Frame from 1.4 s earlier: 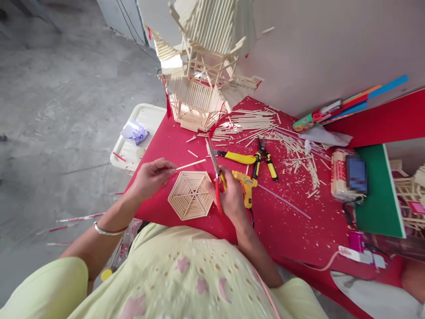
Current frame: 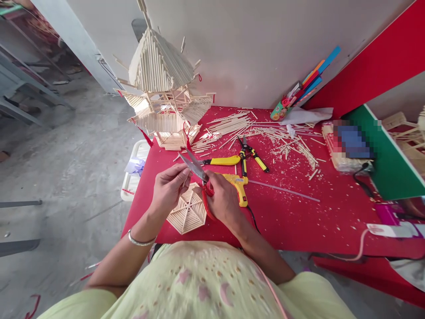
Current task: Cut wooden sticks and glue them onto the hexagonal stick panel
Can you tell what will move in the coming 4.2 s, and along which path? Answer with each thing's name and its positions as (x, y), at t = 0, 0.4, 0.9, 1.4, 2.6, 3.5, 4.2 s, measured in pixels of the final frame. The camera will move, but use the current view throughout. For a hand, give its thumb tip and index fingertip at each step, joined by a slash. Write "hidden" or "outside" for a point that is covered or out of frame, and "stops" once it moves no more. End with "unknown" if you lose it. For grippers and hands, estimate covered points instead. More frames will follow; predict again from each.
thin wooden stick: (191, 170) (188, 166) (187, 165) (186, 169) (182, 185) stops
left hand: (191, 171)/(191, 167) (189, 167)/(188, 168) (187, 166)/(188, 165) (185, 169)/(185, 173) (170, 189)/(175, 188) stops

